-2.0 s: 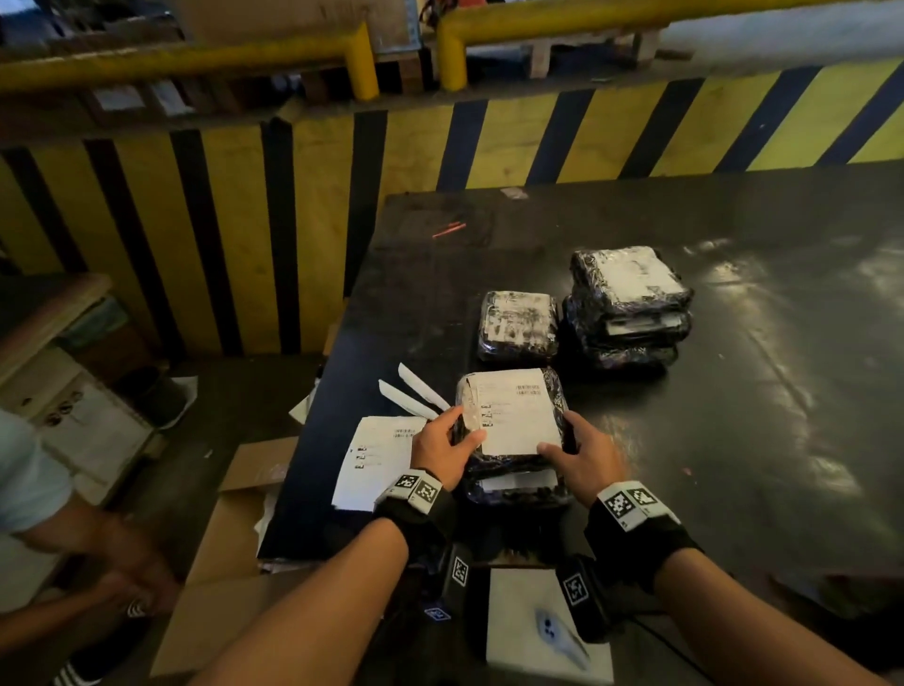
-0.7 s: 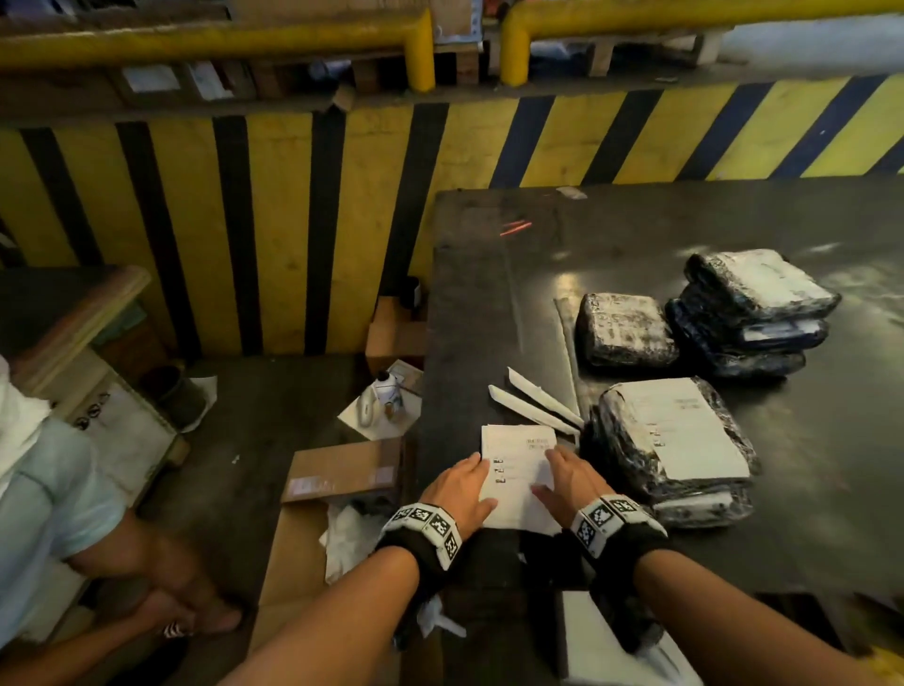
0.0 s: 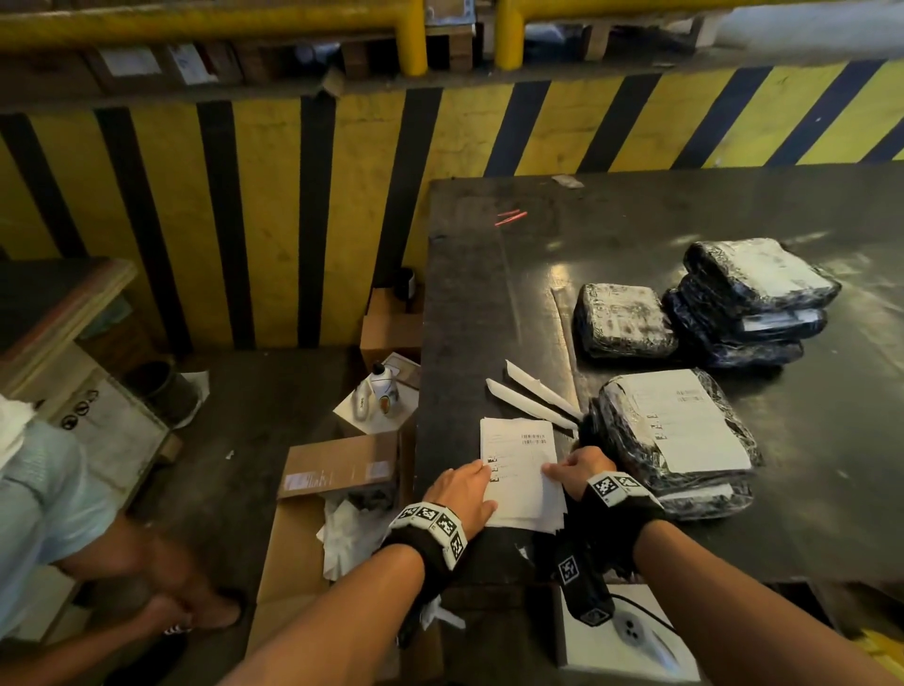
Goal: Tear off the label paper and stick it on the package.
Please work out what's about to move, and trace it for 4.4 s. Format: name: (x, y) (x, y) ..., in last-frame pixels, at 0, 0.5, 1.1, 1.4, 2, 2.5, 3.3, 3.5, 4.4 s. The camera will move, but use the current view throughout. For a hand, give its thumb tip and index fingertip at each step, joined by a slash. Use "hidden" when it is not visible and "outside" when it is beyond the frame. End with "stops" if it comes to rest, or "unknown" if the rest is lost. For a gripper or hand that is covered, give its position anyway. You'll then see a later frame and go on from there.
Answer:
white barcode label with three marks: (518, 470) (543, 430) (614, 305) (648, 295) (649, 301) (733, 313) (751, 328) stops
left hand: (494, 495)/(488, 463) (507, 450)/(497, 427) (585, 276)/(606, 246) (626, 252)/(654, 214) (633, 246)/(653, 215) (692, 237)/(702, 251) (691, 255)/(699, 260) (693, 256)/(701, 260) (700, 266)/(710, 264)
right hand: (543, 467)/(558, 477) (560, 427)/(561, 432) (691, 286)/(679, 294) (744, 245)/(730, 261) (746, 273)/(750, 296) (708, 248)/(702, 261) (697, 268)/(684, 273) (698, 270)/(688, 276) (699, 275)/(697, 287)

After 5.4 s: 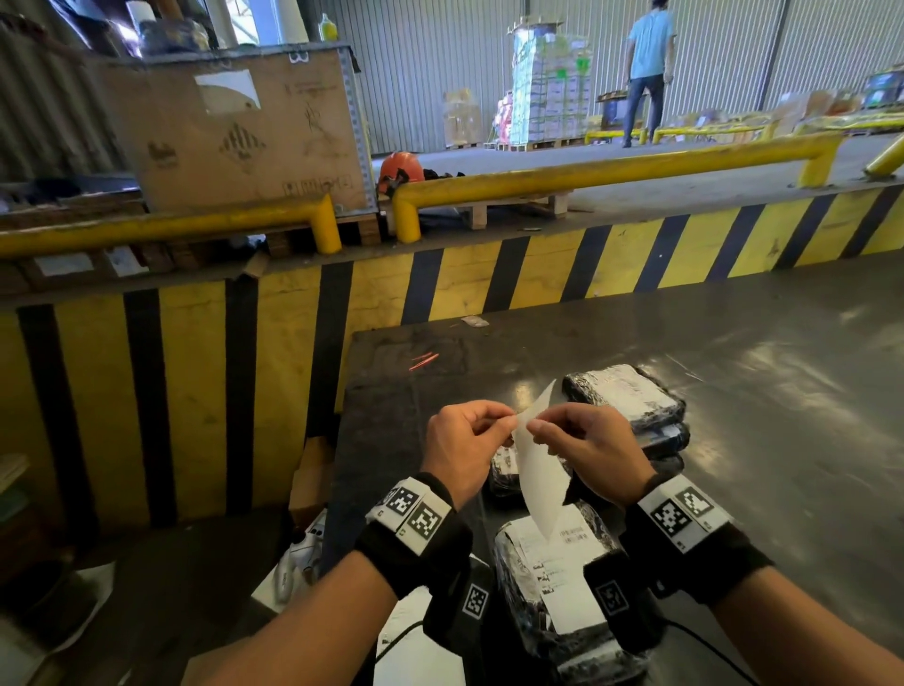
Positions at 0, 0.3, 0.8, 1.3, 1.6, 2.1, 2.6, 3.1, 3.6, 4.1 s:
white barcode label with three marks: (541, 461) (572, 469) (485, 400) (352, 419) (367, 435) (331, 459) (446, 411) (536, 405) (530, 401) (523, 425)
white label backing paper: hidden hidden (555, 404) (489, 393) (445, 440) (434, 513) stops
left hand: (512, 417)/(516, 409) (532, 418)/(533, 410) (435, 406)/(437, 403) (288, 413)/(290, 411) (316, 416)/(317, 413) (331, 421)/(332, 421) (440, 370)/(442, 368) (510, 359)/(514, 359) (506, 406)/(505, 400) (499, 433)/(497, 423)
right hand: (528, 423)/(527, 428) (542, 416)/(538, 423) (597, 391)/(596, 399) (529, 364)/(532, 364) (437, 416)/(440, 416) (424, 467)/(423, 465) (455, 391)/(464, 396) (543, 378)/(543, 381) (545, 381)/(545, 383) (540, 405)/(539, 406)

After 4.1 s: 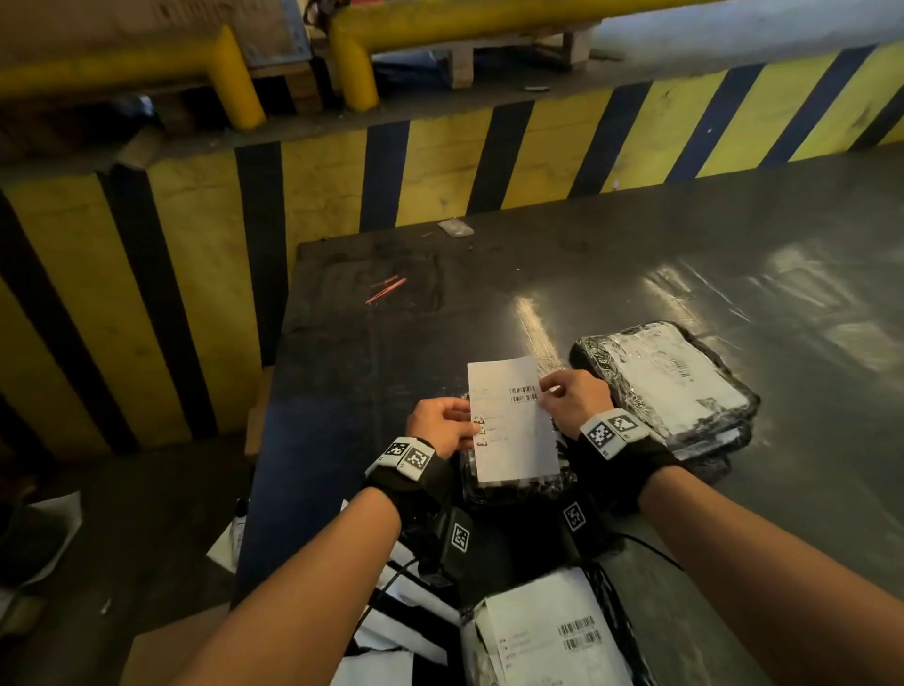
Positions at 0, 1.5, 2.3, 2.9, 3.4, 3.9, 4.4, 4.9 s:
white barcode label with three marks: (513, 419) (512, 432) stops
left hand: (478, 431)/(476, 412) (478, 435)/(472, 421) (500, 418)/(494, 388) (489, 419)/(488, 390) (483, 418)/(480, 389) (491, 443)/(491, 410) (493, 487)/(499, 441) (503, 506)/(514, 457)
right hand: (538, 393)/(537, 390) (548, 415)/(540, 414) (529, 409)/(519, 383) (531, 410)/(523, 385) (535, 414)/(528, 383) (544, 463)/(524, 411) (547, 487)/(523, 445) (578, 514)/(526, 469)

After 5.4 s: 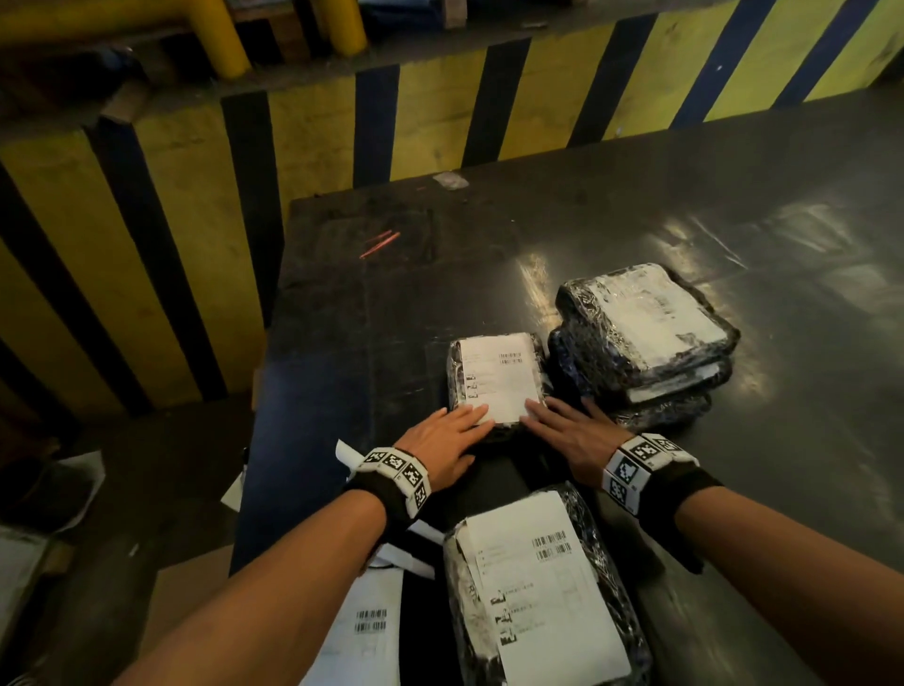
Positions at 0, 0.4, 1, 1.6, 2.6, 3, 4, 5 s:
white barcode label with three marks: (499, 376) (499, 379) (497, 375) (490, 413) (540, 612) (521, 649) stops
small black plastic-wrapped package: (499, 383) (498, 386) (497, 382) (490, 420) (538, 611) (521, 639) stops
white barcode label with one mark: (360, 629) (360, 629) (360, 629) (360, 629) (360, 629) (360, 629) (389, 611) (367, 508)
left hand: (473, 451)/(495, 412) (466, 383)/(454, 355) (474, 385)/(457, 355) (462, 428)/(431, 382) (502, 622)/(464, 551) (346, 684)/(328, 610) outside/(318, 677) (219, 543)/(230, 475)
right hand: (572, 454)/(522, 412) (532, 398)/(533, 359) (524, 388)/(532, 354) (533, 422)/(530, 375) (582, 611)/(593, 535) (399, 667)/(406, 568) (384, 668)/(400, 684) (337, 662)/(339, 674)

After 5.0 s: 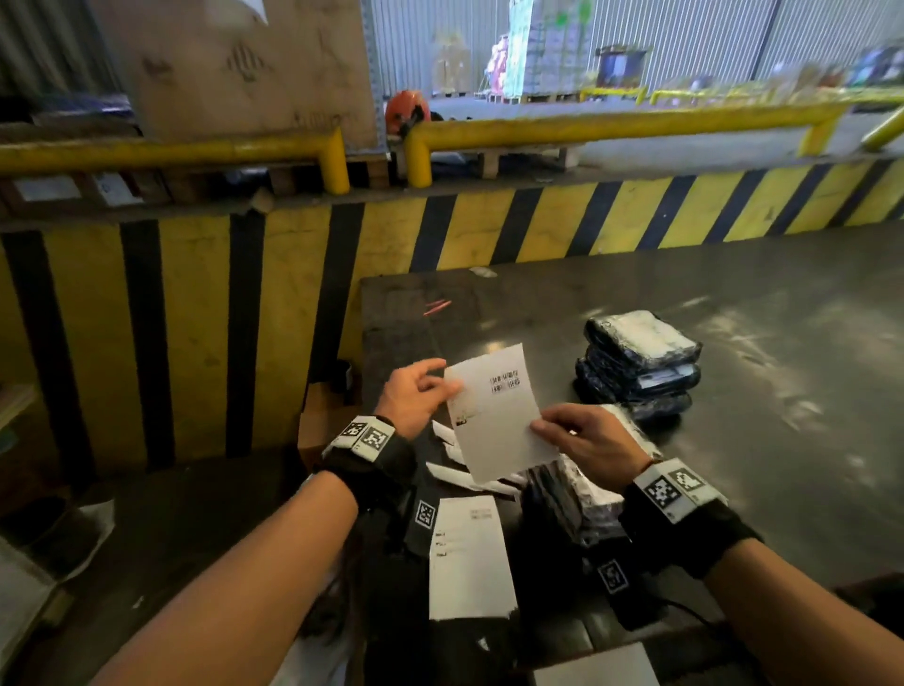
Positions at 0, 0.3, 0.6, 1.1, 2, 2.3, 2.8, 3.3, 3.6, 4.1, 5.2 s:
white barcode label with one mark: (499, 412) (524, 359) (540, 355) (549, 352) (593, 381) (616, 403) (602, 386) (587, 362) (596, 340) (536, 288) (413, 394)
white label backing paper: hidden hidden hidden hidden hidden hidden hidden hidden hidden (645, 292) (464, 410)
left hand: (458, 382)/(448, 361) (498, 332)/(507, 306) (530, 303)/(547, 276) (536, 303)/(554, 278) (606, 296)/(603, 318) (602, 310)/(602, 315) (570, 321)/(579, 318) (578, 308)/(585, 302) (579, 286)/(588, 293) (507, 292)/(518, 292) (388, 344)/(396, 344)
right hand: (533, 425)/(531, 436) (591, 365)/(586, 370) (623, 313)/(615, 322) (631, 315)/(625, 329) (604, 307)/(603, 319) (601, 318)/(598, 326) (614, 331)/(614, 341) (600, 309)/(602, 319) (620, 290)/(617, 301) (713, 282)/(717, 292) (465, 394)/(469, 391)

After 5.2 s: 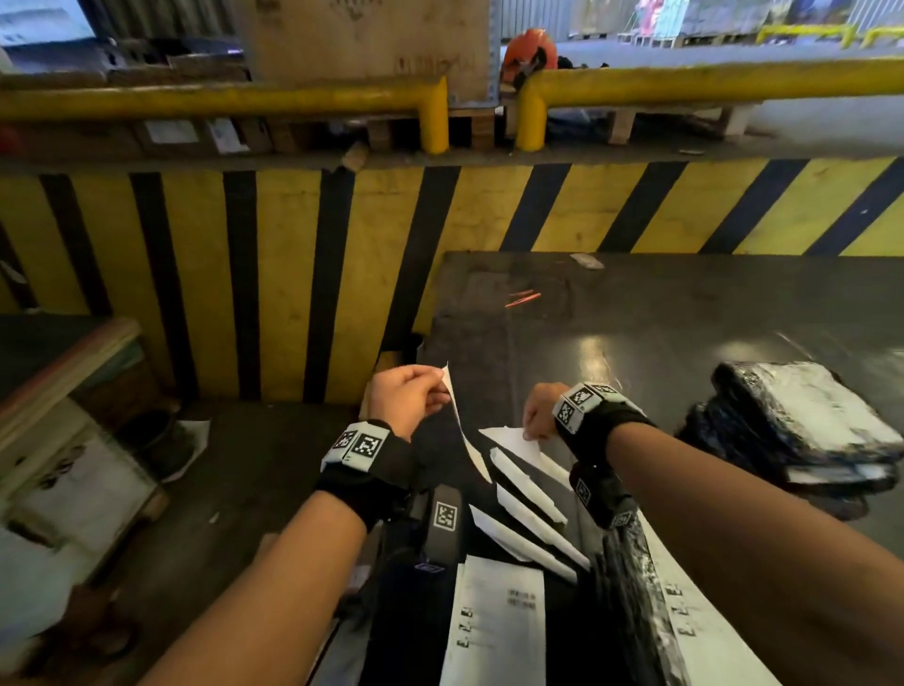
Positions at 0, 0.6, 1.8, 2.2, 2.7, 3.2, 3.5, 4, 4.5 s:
white barcode label with one mark: (463, 429) (564, 356) (885, 373) (830, 390) (817, 398) (808, 401) (807, 403) (804, 407) (808, 415)
left hand: (437, 372)/(446, 376) (545, 294)/(549, 293) (827, 351)/(814, 337) (776, 370)/(772, 362) (765, 381)/(773, 371) (763, 381)/(753, 373) (761, 382)/(750, 374) (768, 379)/(744, 367) (804, 392)/(779, 365)
right hand: (527, 439)/(533, 435) (565, 323)/(575, 320) outside (860, 364)/(880, 371) (837, 374)/(853, 379) (835, 375)/(838, 382) (836, 376)/(833, 383) (840, 381)/(841, 388) (805, 377)/(774, 364)

